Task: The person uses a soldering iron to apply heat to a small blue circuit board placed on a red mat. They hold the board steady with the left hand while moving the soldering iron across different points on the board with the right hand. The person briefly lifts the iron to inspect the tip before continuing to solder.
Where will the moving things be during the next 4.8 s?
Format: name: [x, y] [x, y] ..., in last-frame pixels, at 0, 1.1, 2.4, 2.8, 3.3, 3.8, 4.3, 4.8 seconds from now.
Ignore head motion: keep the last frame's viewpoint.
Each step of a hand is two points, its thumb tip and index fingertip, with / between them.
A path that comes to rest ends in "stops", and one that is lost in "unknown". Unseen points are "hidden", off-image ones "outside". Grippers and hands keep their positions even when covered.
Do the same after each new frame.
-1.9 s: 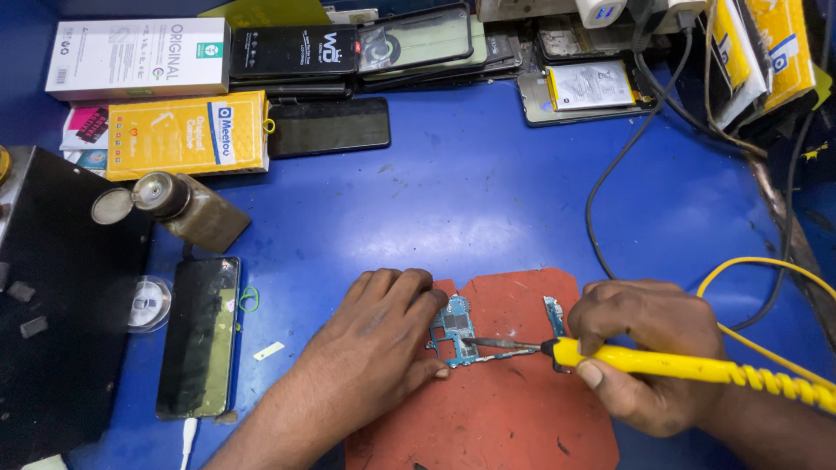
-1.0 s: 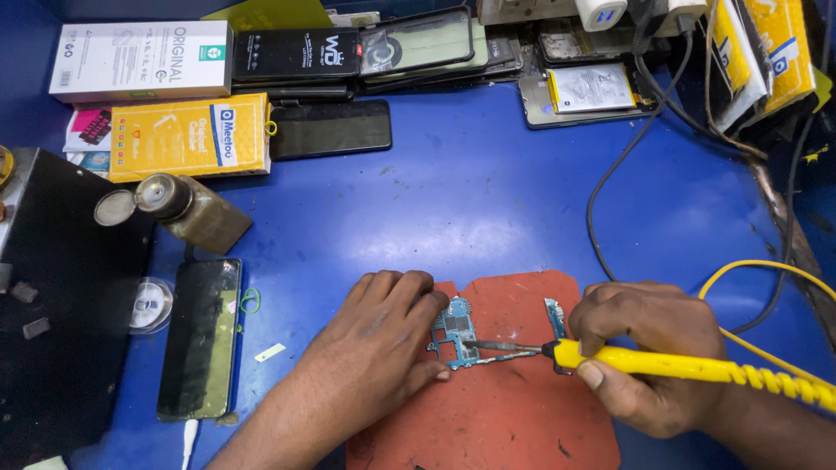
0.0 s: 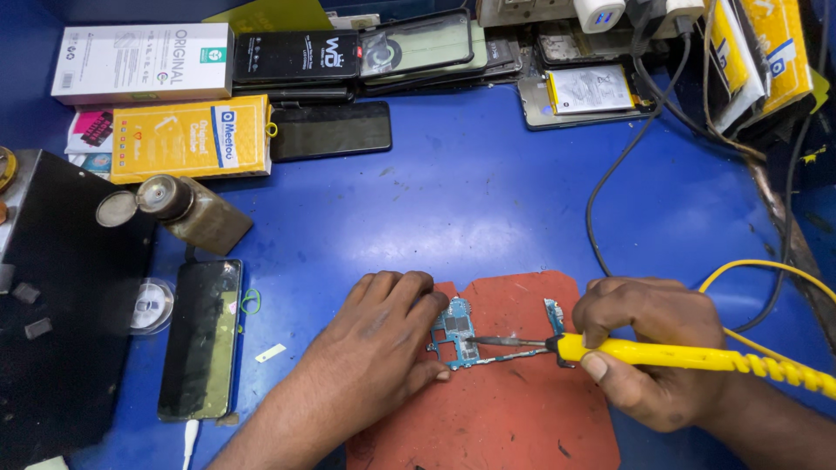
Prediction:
yellow soldering iron: [644, 354] [640, 357] [647, 369] [651, 367] [657, 371] stops
right hand: [587, 354]/[594, 336] [584, 355]/[591, 338] [594, 369]/[598, 352] [597, 368]/[600, 350] [601, 375]/[606, 360] stops

